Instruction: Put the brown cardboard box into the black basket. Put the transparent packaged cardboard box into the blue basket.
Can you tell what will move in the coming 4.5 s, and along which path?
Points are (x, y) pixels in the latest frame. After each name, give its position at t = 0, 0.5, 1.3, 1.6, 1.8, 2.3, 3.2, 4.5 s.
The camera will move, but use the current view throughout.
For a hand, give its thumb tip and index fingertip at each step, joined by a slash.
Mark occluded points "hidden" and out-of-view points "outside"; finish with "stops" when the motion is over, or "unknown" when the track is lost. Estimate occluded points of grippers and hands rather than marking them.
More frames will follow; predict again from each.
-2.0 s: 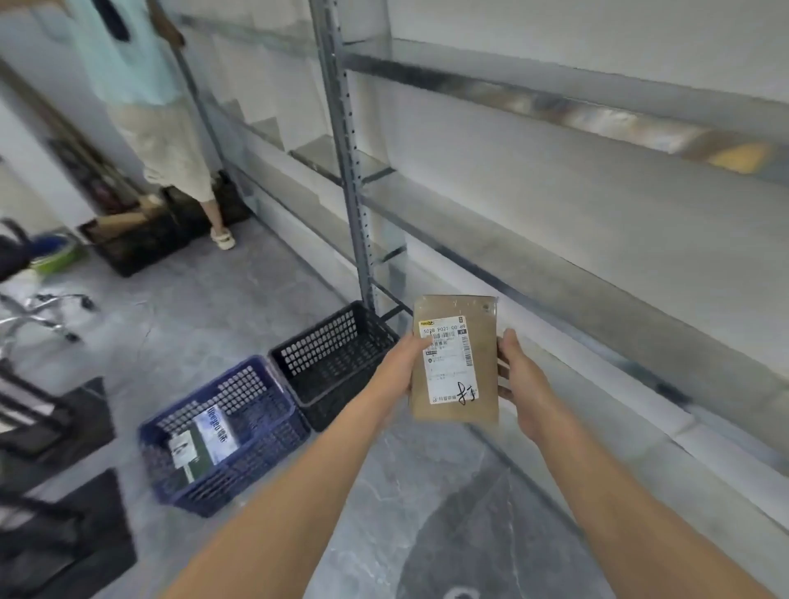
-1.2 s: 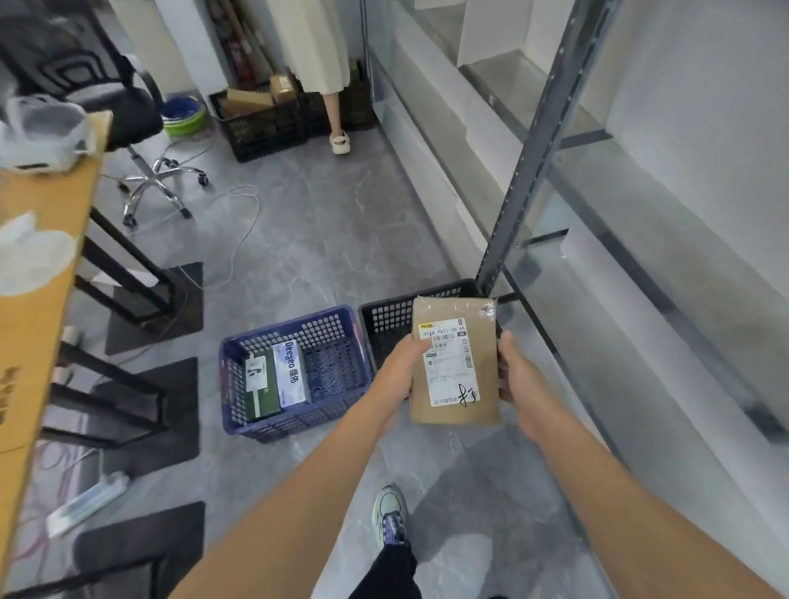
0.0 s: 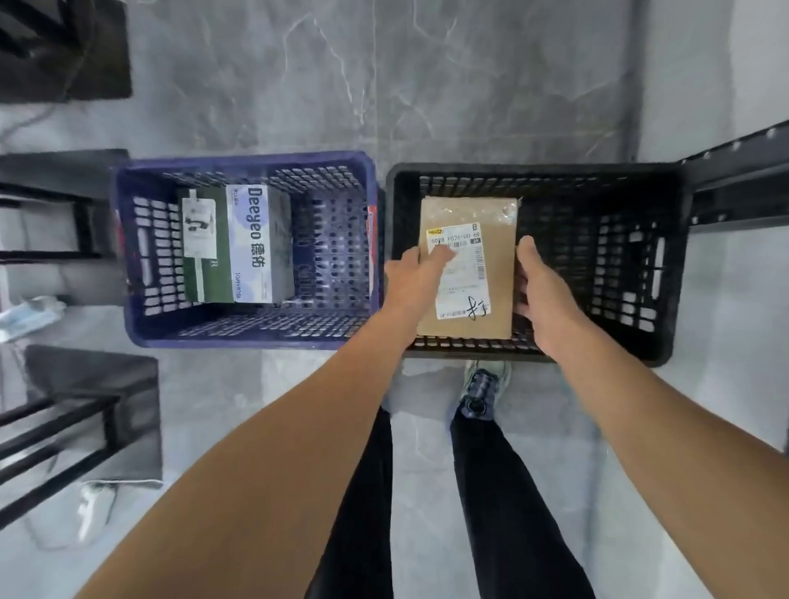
brown cardboard box with white shipping label: (467, 267) (448, 248) (435, 241) (435, 240) (436, 239) (435, 256) (435, 256) hidden
left hand: (459, 244)/(434, 255) (448, 243)/(426, 242) (441, 255)/(421, 245) (442, 251)/(423, 243) (447, 244)/(427, 237) (518, 168)/(484, 172) unknown
right hand: (521, 236)/(498, 254) (477, 228)/(459, 234) (471, 219)/(447, 225) (469, 216)/(445, 225) (476, 216)/(453, 221) (600, 159)/(559, 168) unknown

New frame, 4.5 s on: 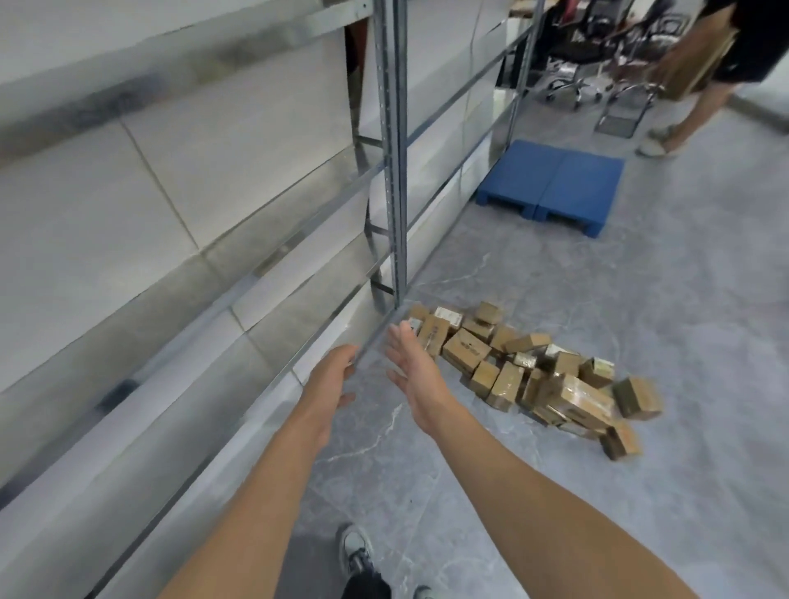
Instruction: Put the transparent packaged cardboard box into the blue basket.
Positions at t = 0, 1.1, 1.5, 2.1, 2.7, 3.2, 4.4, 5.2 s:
cardboard box with clear tape: (432, 335) (432, 335) (432, 335) (432, 335) (434, 328) (437, 280) (252, 394) outside
left hand: (355, 346)/(363, 347) (414, 266)/(413, 276) (428, 282)/(429, 288) (428, 317)/(427, 324) (431, 314)/(427, 323) (430, 272)/(430, 269) (244, 399)/(240, 397) outside
right hand: (400, 324)/(388, 328) (460, 260)/(455, 275) (461, 278)/(458, 292) (448, 318)/(447, 329) (447, 321)/(438, 323) (451, 263)/(443, 278) (267, 350)/(258, 380) outside

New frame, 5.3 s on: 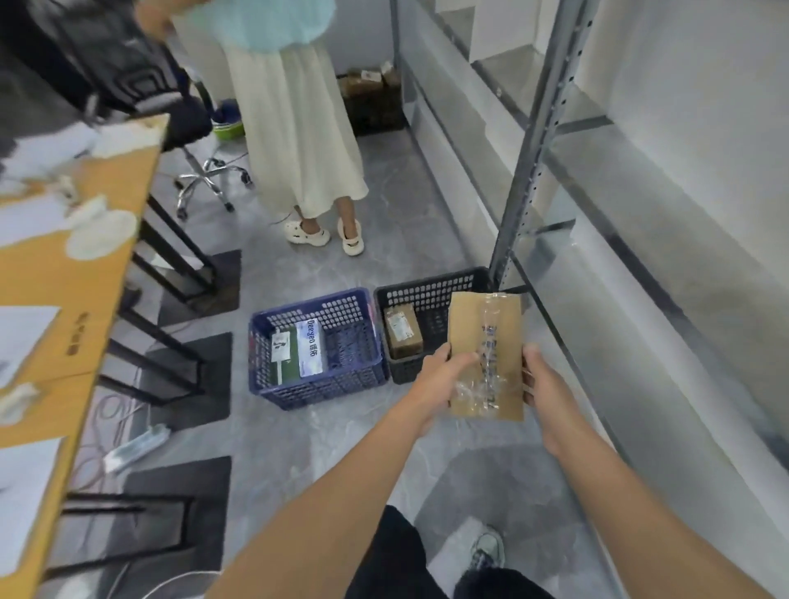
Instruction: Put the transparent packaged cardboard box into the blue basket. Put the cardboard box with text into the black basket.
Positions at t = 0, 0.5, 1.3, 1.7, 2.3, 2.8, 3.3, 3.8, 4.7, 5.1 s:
cardboard box with clear tape: (486, 354) (358, 312) (308, 285) (318, 304) (325, 326) (325, 327) (322, 318) (322, 318) hidden hidden
left hand: (482, 352)/(466, 345) (346, 302)/(348, 310) (296, 284)/(300, 295) (308, 298)/(311, 310) (320, 325)/(321, 332) (328, 330)/(330, 334) (324, 316)/(323, 320) (339, 249)/(340, 255) (385, 233)/(400, 241) (417, 302)/(433, 312)
right hand: (530, 345)/(500, 352) (392, 303)/(374, 313) (322, 268)/(328, 290) (330, 292)/(334, 308) (338, 321)/(336, 331) (337, 319)/(339, 330) (342, 305)/(347, 315) (369, 246)/(367, 253) (420, 265)/(433, 277) (444, 367)/(463, 374)

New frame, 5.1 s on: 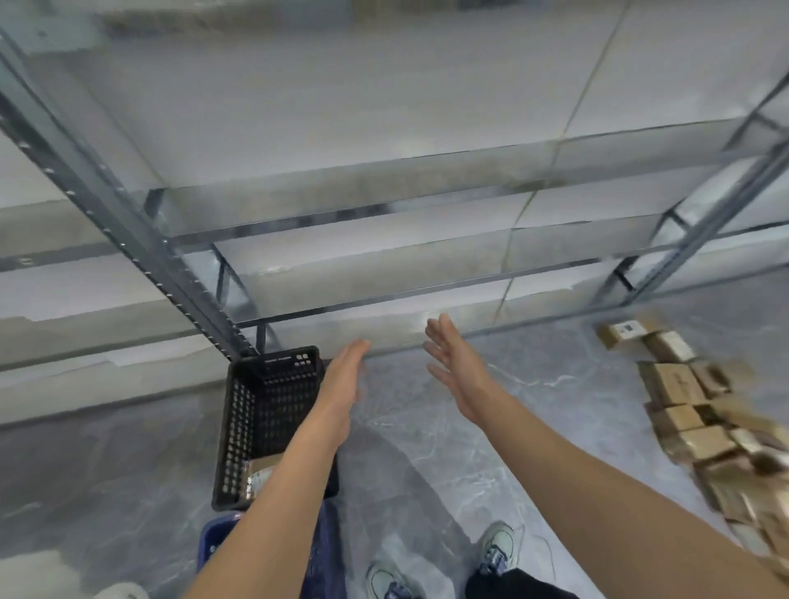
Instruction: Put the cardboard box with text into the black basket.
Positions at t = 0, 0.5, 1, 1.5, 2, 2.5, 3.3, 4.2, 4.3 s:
cardboard box with printed Chinese text: (672, 384) (672, 384) (672, 384) (672, 384) (672, 384) (672, 384) (677, 388) (657, 391) (653, 390)
left hand: (366, 341)/(368, 339) (576, 310)/(577, 313) (754, 337)/(724, 343) (771, 297)/(752, 306) (788, 297)/(767, 308) outside (705, 377)/(695, 382) (666, 366)/(657, 378) (667, 362)/(662, 375)
right hand: (441, 317)/(430, 322) (652, 313)/(615, 315) outside outside outside outside (736, 384)/(717, 393) (710, 378)/(691, 389) (704, 375)/(685, 384)

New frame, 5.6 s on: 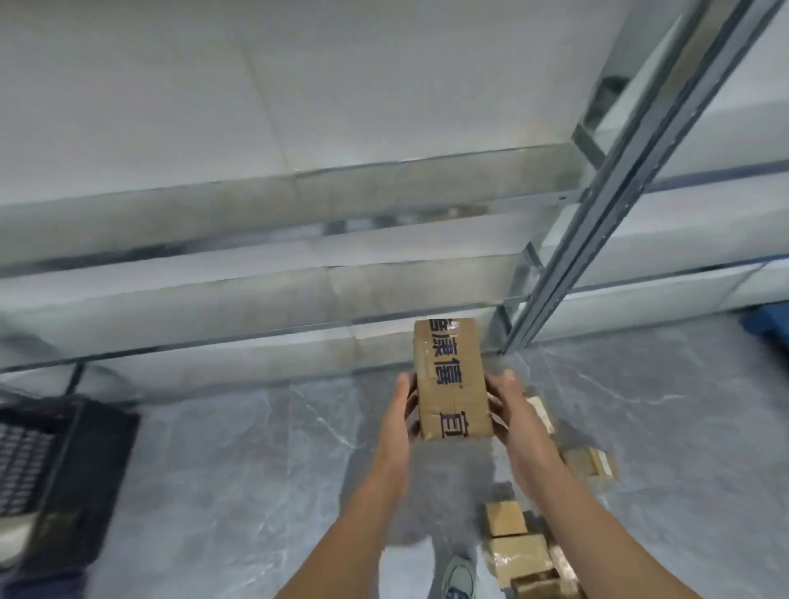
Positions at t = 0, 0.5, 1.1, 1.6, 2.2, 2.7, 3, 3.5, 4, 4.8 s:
cardboard box with printed Chinese text: (451, 378) (146, 442) outside outside outside outside outside outside outside (6, 495)
left hand: (408, 378)/(433, 375) (54, 492)/(102, 464) outside outside outside outside outside outside outside outside/(13, 507)
right hand: (502, 373)/(472, 374) (177, 423)/(159, 431) outside outside outside outside outside outside outside (5, 469)/(27, 477)

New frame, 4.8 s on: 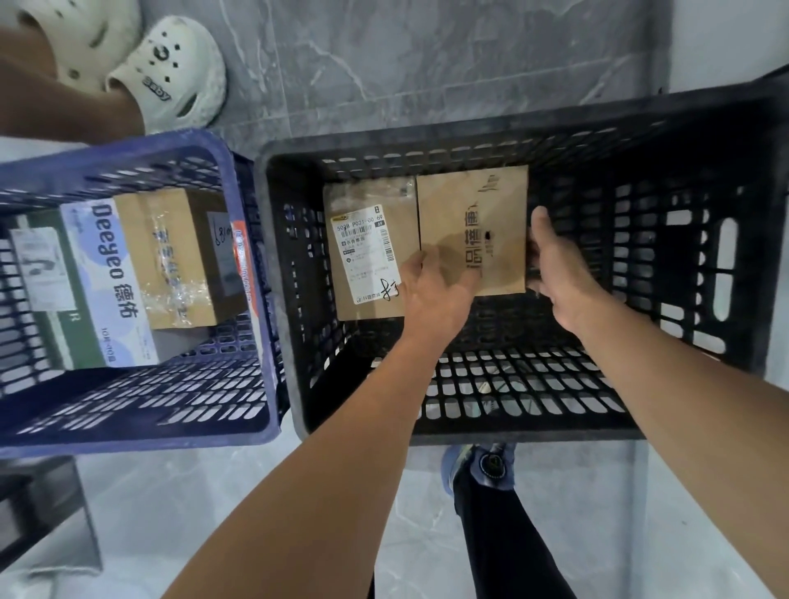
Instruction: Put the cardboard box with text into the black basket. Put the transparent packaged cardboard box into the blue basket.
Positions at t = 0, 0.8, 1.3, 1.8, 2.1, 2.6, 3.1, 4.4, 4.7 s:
left hand: (479, 267)/(444, 251) (483, 262)/(458, 240) (491, 228)/(457, 211) unknown
right hand: (537, 208)/(506, 232) (524, 190)/(496, 207) (645, 157)/(597, 178) unknown

